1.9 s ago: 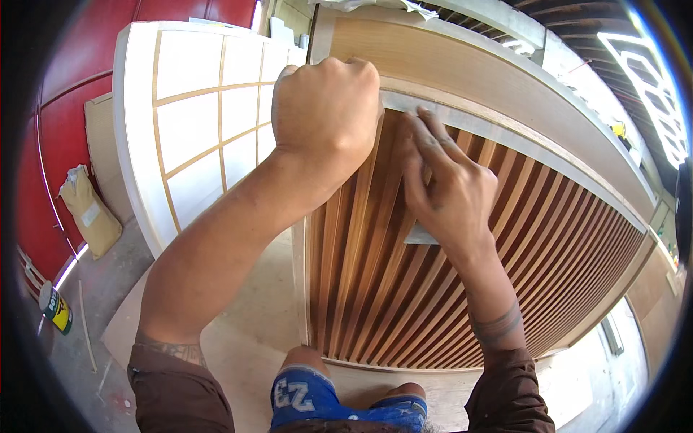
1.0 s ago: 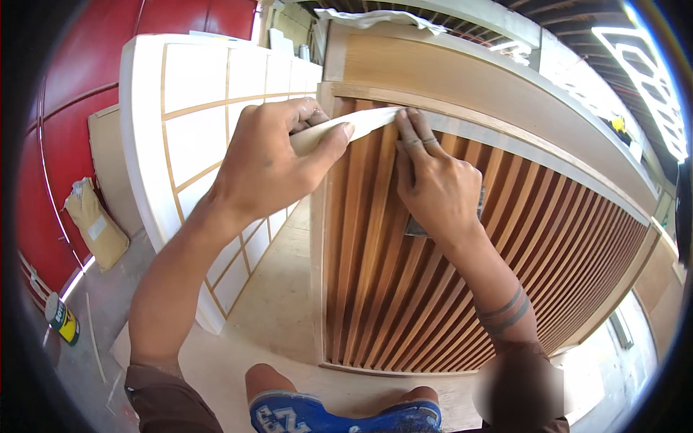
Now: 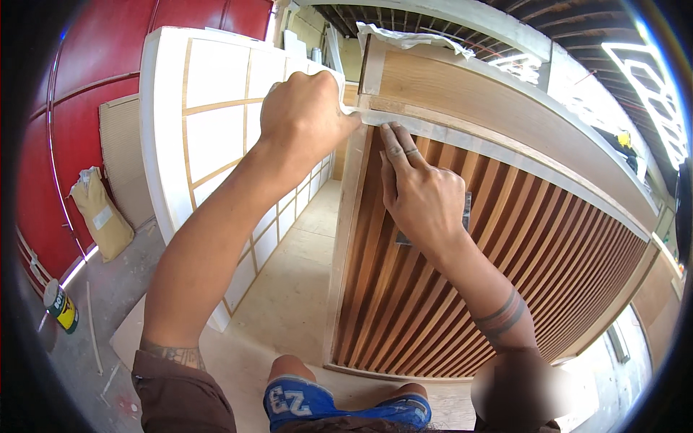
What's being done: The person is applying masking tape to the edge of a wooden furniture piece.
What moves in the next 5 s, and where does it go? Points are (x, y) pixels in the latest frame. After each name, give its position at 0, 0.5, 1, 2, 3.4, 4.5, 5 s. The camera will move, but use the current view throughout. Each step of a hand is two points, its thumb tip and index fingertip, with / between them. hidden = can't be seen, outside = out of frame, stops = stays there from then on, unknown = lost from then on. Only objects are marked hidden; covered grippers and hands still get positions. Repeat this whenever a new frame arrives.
roll of masking tape: (338, 92) (338, 93) (352, 112) (352, 124) hidden hidden (322, 110)
flat metal scraper blade: (428, 224) (424, 215) (419, 207) (418, 213) (470, 185) hidden (390, 360)
left hand: (354, 116)/(324, 109) (356, 118)/(325, 115) (363, 120)/(330, 119) (363, 128)/(331, 130) (370, 123)/(340, 124) (359, 123)/(327, 122) (349, 116)/(316, 100)
right hand: (391, 160)/(393, 129) (391, 167)/(386, 122) (378, 150)/(375, 117) (384, 162)/(384, 129) (401, 156)/(384, 113) (349, 394)/(345, 403) (399, 366)/(398, 357)

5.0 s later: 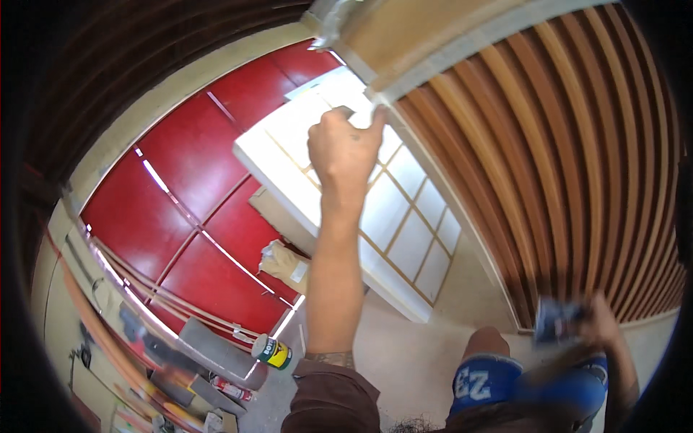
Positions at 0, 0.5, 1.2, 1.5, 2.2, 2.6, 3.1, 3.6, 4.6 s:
roll of masking tape: (357, 119) (353, 120) (358, 117) (356, 115) (346, 116) (345, 121) (316, 278) (539, 365) (519, 396)
flat metal scraper blade: (561, 322) (447, 104) (421, 118) (419, 117) (421, 116) (418, 116) (425, 114) (573, 325) (553, 394)
left hand: (378, 107)/(350, 115) (373, 109)/(341, 117) (378, 108)/(346, 113) (377, 107)/(346, 111) (368, 100)/(345, 123) (318, 87)/(312, 102) (309, 271)/(312, 278) (531, 364)/(537, 365) (528, 400)/(520, 393)
right hand: (569, 328)/(571, 316) (462, 124)/(465, 101) (412, 95)/(417, 85) (410, 95)/(416, 86) (413, 96)/(417, 91) (405, 95)/(412, 91) (409, 90)/(423, 82) (578, 307)/(580, 297) (566, 370)/(563, 375)

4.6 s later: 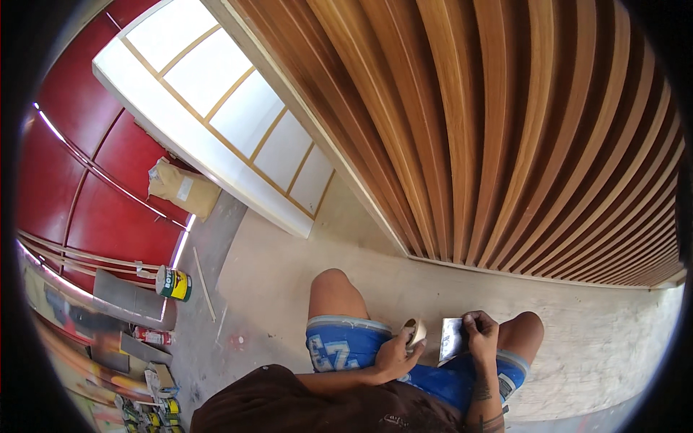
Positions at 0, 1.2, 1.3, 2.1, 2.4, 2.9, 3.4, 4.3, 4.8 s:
roll of masking tape: (414, 334) (414, 297) (416, 297) (406, 277) (394, 274) (392, 267) (387, 256) (425, 295) (404, 270)
flat metal scraper blade: (453, 339) (442, 340) (443, 341) (425, 326) (402, 312) (426, 293) (418, 300) (383, 9) outside
left hand: (424, 341)/(414, 330) (417, 321)/(419, 307) (418, 321)/(420, 307) (403, 303)/(411, 285) (396, 295)/(400, 277) (387, 285)/(396, 273) (388, 280)/(397, 264) (432, 284)/(438, 294) (406, 263)/(414, 282)
right hand: (466, 314)/(464, 319) (420, 300)/(422, 287) (422, 299)/(424, 287) (415, 262)/(423, 260) (408, 251)/(413, 248) (422, 220)/(429, 207) (395, 237)/(397, 231) outside outside

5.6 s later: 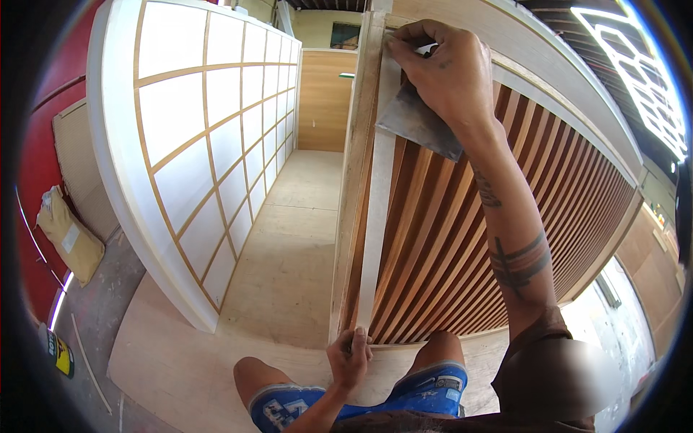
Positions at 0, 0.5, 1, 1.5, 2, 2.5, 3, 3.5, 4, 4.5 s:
roll of masking tape: (358, 341) (357, 339) (357, 338) (356, 336) (351, 326) (351, 319) (348, 344) (348, 354) (342, 328) (344, 335)
flat metal scraper blade: (420, 123) (416, 119) (418, 118) (412, 117) (406, 128) (392, 163) (395, 182) stops
left hand: (360, 328)/(367, 341) (359, 325)/(367, 338) (358, 325)/(366, 339) (356, 322)/(363, 337) (351, 311)/(358, 327) (349, 305)/(357, 322) (350, 329)/(355, 344) (350, 340)/(354, 358) (339, 322)/(346, 340) (340, 330)/(347, 348)
right hand: (403, 44)/(405, 34) (403, 43)/(404, 33) (404, 42)/(418, 37) (403, 39)/(418, 40) (397, 54)/(413, 54) (386, 83)/(401, 88) (385, 100)/(401, 106) stops

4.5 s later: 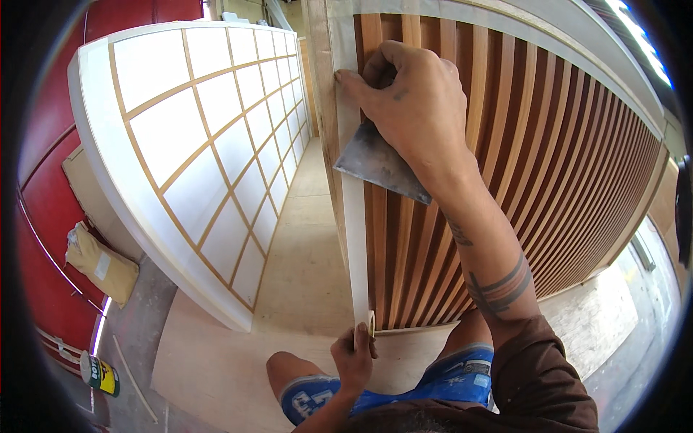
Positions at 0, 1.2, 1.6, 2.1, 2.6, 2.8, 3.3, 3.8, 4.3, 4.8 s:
roll of masking tape: (366, 327) (364, 306) stops
flat metal scraper blade: (382, 162) (397, 217) (388, 272) (385, 271) (387, 276) (386, 274) (383, 271) (387, 267) (403, 98) (385, 259)
left hand: (361, 322)/(370, 339) (359, 292)/(368, 309) (357, 290)/(366, 308) (358, 290)/(367, 307) (357, 289)/(366, 307) (357, 288)/(366, 309) (357, 288)/(365, 309) (359, 289)/(369, 311) (364, 288)/(375, 309) (359, 288)/(368, 309)
right hand: (352, 77)/(373, 80) (358, 131)/(386, 141) (355, 208)/(380, 217) (357, 206)/(374, 216) (358, 209)/(374, 214) (359, 207)/(374, 215) (358, 205)/(374, 216) (361, 201)/(379, 204) (357, 32)/(386, 32) (350, 187)/(375, 187)

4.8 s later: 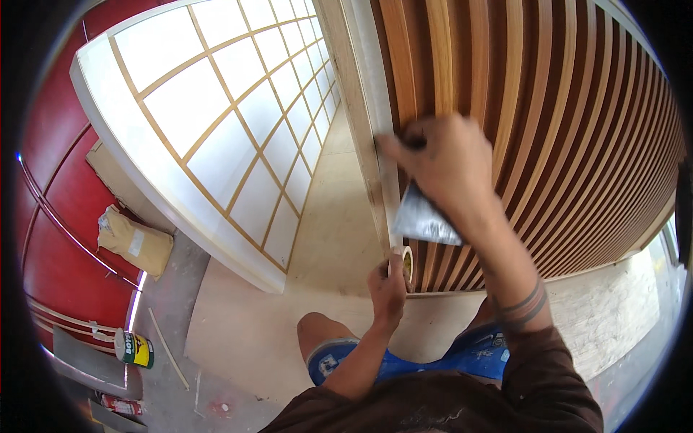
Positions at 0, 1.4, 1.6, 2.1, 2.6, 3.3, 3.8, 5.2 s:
roll of masking tape: (403, 267) (411, 303) (410, 302) (410, 302) (412, 303) (407, 297) (411, 296) (404, 298)
flat metal scraper blade: (426, 219) (430, 275) (429, 279) (429, 280) (425, 279) (432, 258) (425, 302) (418, 301)
left hand: (397, 248)/(405, 270) (406, 281)/(411, 296) (404, 281)/(409, 297) (405, 281)/(409, 298) (406, 281)/(409, 301) (401, 289)/(409, 293) stops
right hand: (386, 137)/(414, 137) (406, 223)/(424, 229) (404, 231)/(422, 238) (405, 231)/(424, 238) (405, 230)/(423, 238) (405, 194)/(427, 200) (410, 266)/(419, 266) (404, 265)/(419, 269)

